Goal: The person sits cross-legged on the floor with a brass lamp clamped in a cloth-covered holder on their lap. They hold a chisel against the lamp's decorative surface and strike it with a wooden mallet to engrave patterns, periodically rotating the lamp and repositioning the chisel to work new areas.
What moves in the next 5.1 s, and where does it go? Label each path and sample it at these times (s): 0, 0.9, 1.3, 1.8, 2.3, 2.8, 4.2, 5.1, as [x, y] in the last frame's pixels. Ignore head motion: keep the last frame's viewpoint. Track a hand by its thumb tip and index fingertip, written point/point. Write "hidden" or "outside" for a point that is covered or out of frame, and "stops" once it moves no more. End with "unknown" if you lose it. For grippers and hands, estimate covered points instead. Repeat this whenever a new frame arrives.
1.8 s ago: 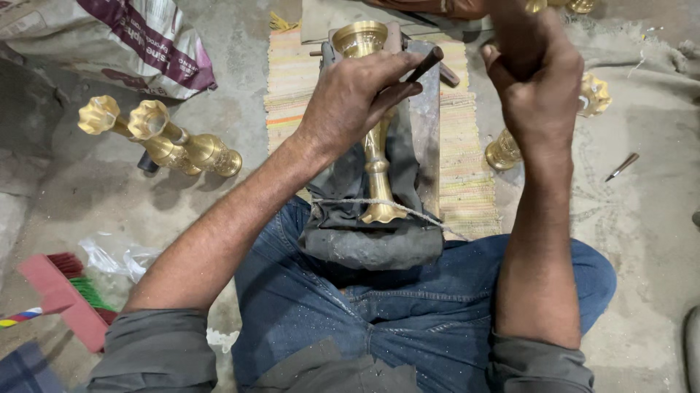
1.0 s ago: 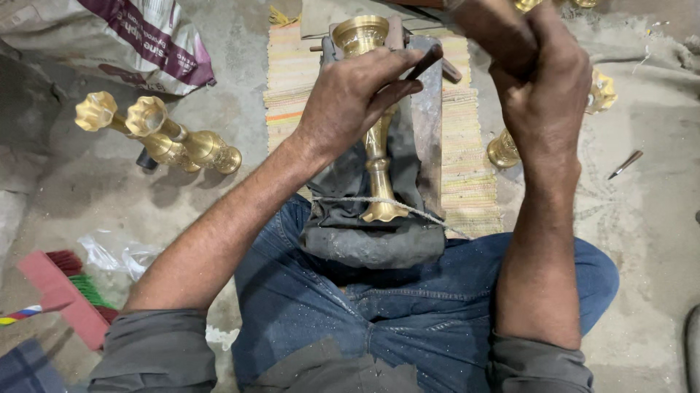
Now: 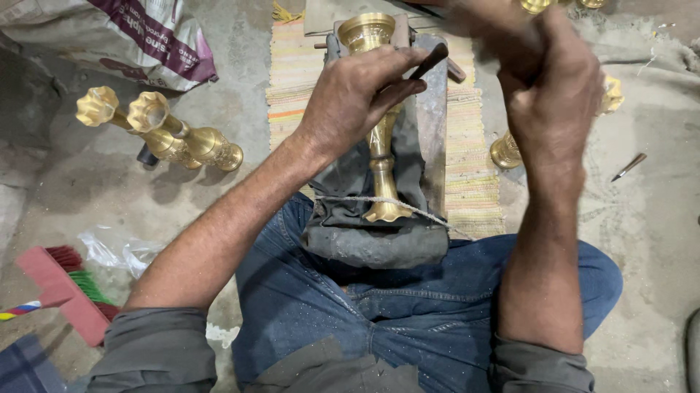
metal chisel: [427, 63] [423, 33] [424, 22] [413, 16] [410, 9] [411, 6] [369, 12] [356, 24]
wooden mallet stick: [512, 42] [498, 3] [492, 4] outside outside outside outside outside
left hand: [420, 93]/[424, 57] [418, 58]/[422, 25] [420, 47]/[424, 13] [410, 40]/[413, 8] [408, 30]/[410, 1] [412, 25]/outside [370, 36]/[370, 4] [359, 47]/[356, 17]
right hand: [503, 64]/[521, 31] [492, 26]/outside [498, 24]/outside [501, 23]/[504, 3] [479, 5]/outside outside [463, 11]/outside [446, 17]/outside

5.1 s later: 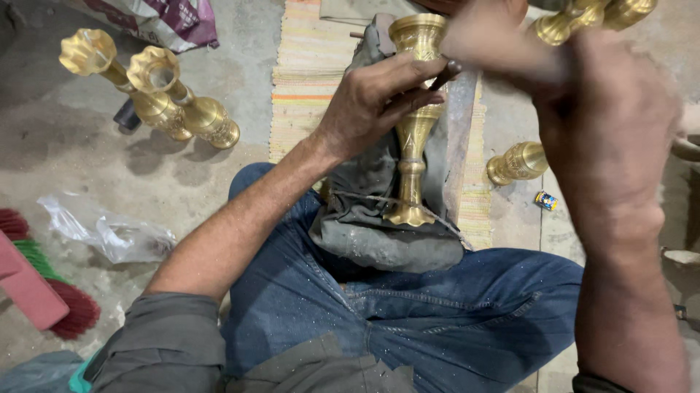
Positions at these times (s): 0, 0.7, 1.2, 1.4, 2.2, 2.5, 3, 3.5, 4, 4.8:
engraved brass vase: [413, 126] [413, 126] [413, 126] [413, 126] [413, 126] [413, 126] [413, 126] [417, 118] [408, 122] [344, 132]
metal chisel: [442, 77] [423, 91] [412, 86] [403, 89] [388, 94] [384, 87] [376, 92] [313, 89] [405, 84] [442, 96]
wooden mallet stick: [536, 60] [522, 75] [504, 64] [497, 60] [466, 67] [455, 46] [440, 65] [413, 44] [476, 65] [533, 83]
left hand: [438, 105]/[444, 69] [426, 106]/[430, 78] [411, 109]/[416, 81] [405, 109]/[407, 82] [393, 107]/[390, 90] [386, 107]/[388, 85] [383, 101]/[379, 91] [327, 96]/[320, 81] [419, 100]/[415, 75] [433, 116]/[444, 85]
right hand: [568, 99]/[583, 80] [571, 94]/[565, 82] [543, 104]/[542, 85] [535, 96]/[532, 79] [509, 83]/[496, 54] [491, 83]/[487, 59] [468, 80]/[465, 57] [395, 79]/[418, 2] [453, 85]/[468, 31] [504, 95]/[519, 77]

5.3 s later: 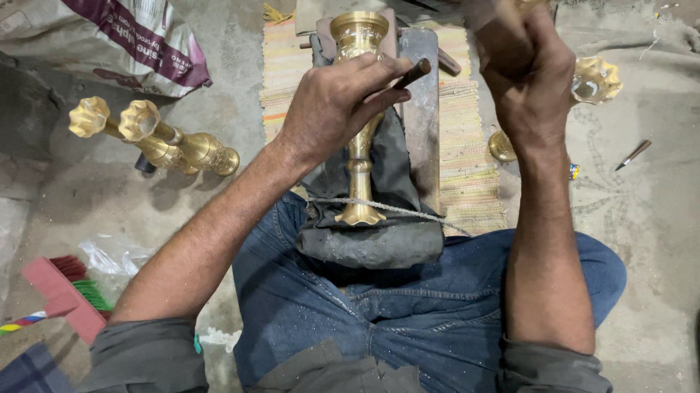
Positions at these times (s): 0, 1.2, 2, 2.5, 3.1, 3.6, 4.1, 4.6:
engraved brass vase: [362, 129] [362, 129] [362, 129] [362, 129] [362, 129] [362, 129] [362, 129] [363, 112]
metal chisel: [409, 76] [361, 86] [340, 83] [333, 81] [315, 88] [308, 78] [239, 201] [251, 218]
wooden mallet stick: [509, 38] [456, 65] [438, 64] [439, 58] [430, 69] [426, 53] [375, 316] [355, 335]
thin rope loop: [377, 204] [377, 204] [377, 204] [377, 204] [377, 204] [377, 204] [375, 199] [374, 262]
left hand: [406, 99]/[409, 60] [365, 105]/[363, 72] [344, 106]/[340, 69] [335, 106]/[333, 71] [321, 108]/[314, 74] [311, 105]/[306, 70] [246, 192]/[252, 173] [267, 285]/[262, 274]
right hand: [486, 55]/[508, 9] [445, 69]/[461, 58] [430, 65]/[435, 33] [420, 71]/[427, 42] [426, 84]/[425, 67] [413, 73]/[413, 42] [335, 304]/[346, 269] [289, 195]/[254, 169]

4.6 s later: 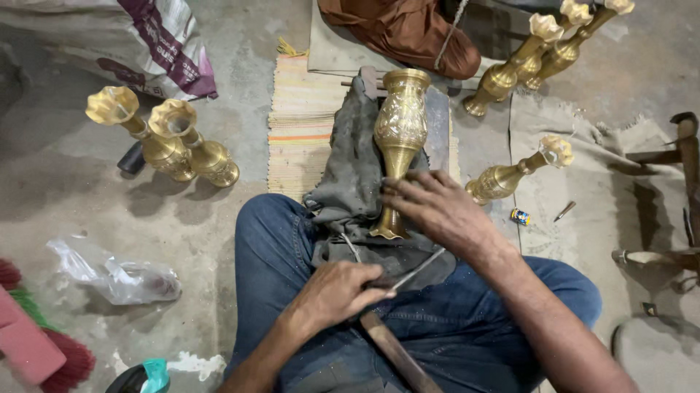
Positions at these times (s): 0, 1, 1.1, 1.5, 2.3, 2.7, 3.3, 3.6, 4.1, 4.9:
engraved brass vase: [398, 153] [503, 181] [488, 188] [476, 152] [503, 151] [515, 157] stops
engraved brass vase: [201, 151] [201, 151] [201, 151] [201, 151] [201, 151] [223, 163] [402, 193] [406, 199] [403, 187] [406, 184]
metal chisel: [371, 233] [368, 263] [367, 265] [360, 270] [264, 221] [228, 164] hidden hidden hidden [375, 288]
thin rope loop: [392, 288] [370, 289] [369, 290] [365, 292] [395, 288] [395, 288] [395, 288] [395, 288] [395, 288] [395, 298]
grey cloth: [361, 191] [361, 191] [361, 191] [361, 191] [361, 191] [361, 191] [395, 201] [413, 206] [471, 266] [471, 266]
left hand: [391, 294]/[375, 285] [380, 269]/[383, 256] [381, 272]/[384, 258] [377, 277]/[378, 266] [277, 203]/[276, 203] [263, 137]/[236, 134] [415, 237]/[445, 230] [416, 248]/[446, 239] [415, 244]/[438, 231] [396, 301]/[392, 284]
right hand: [411, 217]/[385, 190] [518, 169]/[530, 161] [504, 175]/[511, 167] [496, 131]/[512, 121] [486, 133]/[509, 135] [443, 186]/[457, 161] [433, 149]/[443, 144] [467, 144]/[481, 137] [426, 144]/[445, 105] [424, 128]/[423, 125]

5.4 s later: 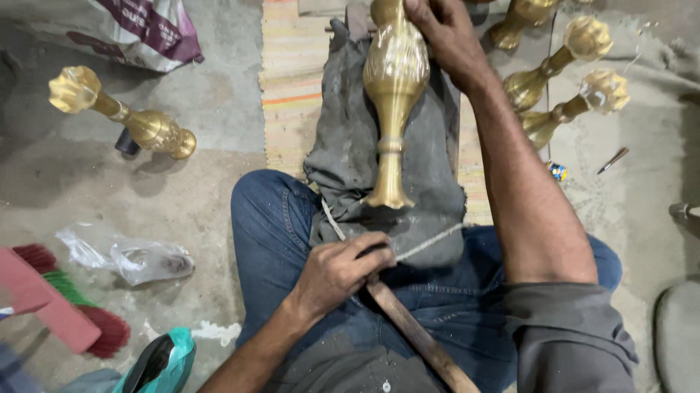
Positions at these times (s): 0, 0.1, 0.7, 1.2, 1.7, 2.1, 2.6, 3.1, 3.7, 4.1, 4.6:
engraved brass vase: [394, 105] [394, 105] [397, 180] [398, 178] [397, 168] [399, 168] [400, 163] stops
metal chisel: hidden hidden hidden [348, 222] [364, 211] [366, 168] [364, 94] [348, 100] [330, 106] [319, 110] [357, 63]
thin rope loop: [394, 260] [400, 267] [425, 165] [396, 209] [397, 195] [413, 167] [411, 89] [407, 81] [411, 76] stops
left hand: [383, 268]/[388, 255] [389, 276]/[390, 262] [424, 188]/[417, 171] [383, 220]/[375, 204] [383, 209]/[378, 193] [403, 171]/[398, 156] [414, 97]/[403, 82] [412, 82]/[398, 67] [305, 167]/[303, 151] [337, 110]/[334, 87] [376, 79]/[365, 45]
right hand: outside outside [371, 92]/[366, 84] [397, 94]/[401, 96] [392, 72]/[392, 62] [382, 66]/[389, 66] [395, 44]/[386, 53] [390, 49]/[382, 60] [417, 51]/[407, 52] [423, 39]/[408, 48] [422, 31]/[407, 46]

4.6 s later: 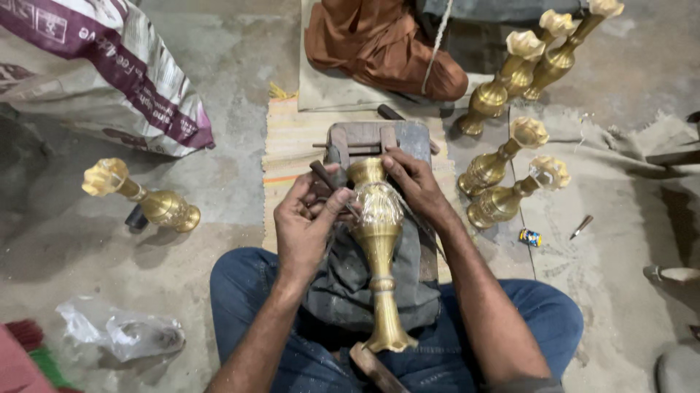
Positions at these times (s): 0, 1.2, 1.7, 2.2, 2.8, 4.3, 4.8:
engraved brass vase: [378, 247] [382, 241] [381, 243] [380, 240] [387, 230] [383, 237] [383, 237]
metal chisel: [330, 182] [343, 182] [351, 240] [339, 163] [387, 122] [398, 131] [400, 126]
wooden mallet stick: [383, 374] [383, 374] [383, 374] [383, 374] [383, 374] [469, 140] [472, 104]
thin rope loop: [381, 183] [381, 179] [388, 243] [391, 252] stops
left hand: [344, 195]/[337, 169] [361, 191]/[353, 185] [375, 241]/[369, 225] [351, 175]/[350, 160] [407, 126]/[395, 100] [407, 143]/[396, 116] [406, 143]/[400, 114]
right hand: [380, 157]/[371, 164] [384, 152]/[378, 155] [384, 156]/[378, 158] [389, 155]/[383, 158] [386, 137]/[377, 142] [464, 180]/[479, 138] [478, 113]/[481, 85]

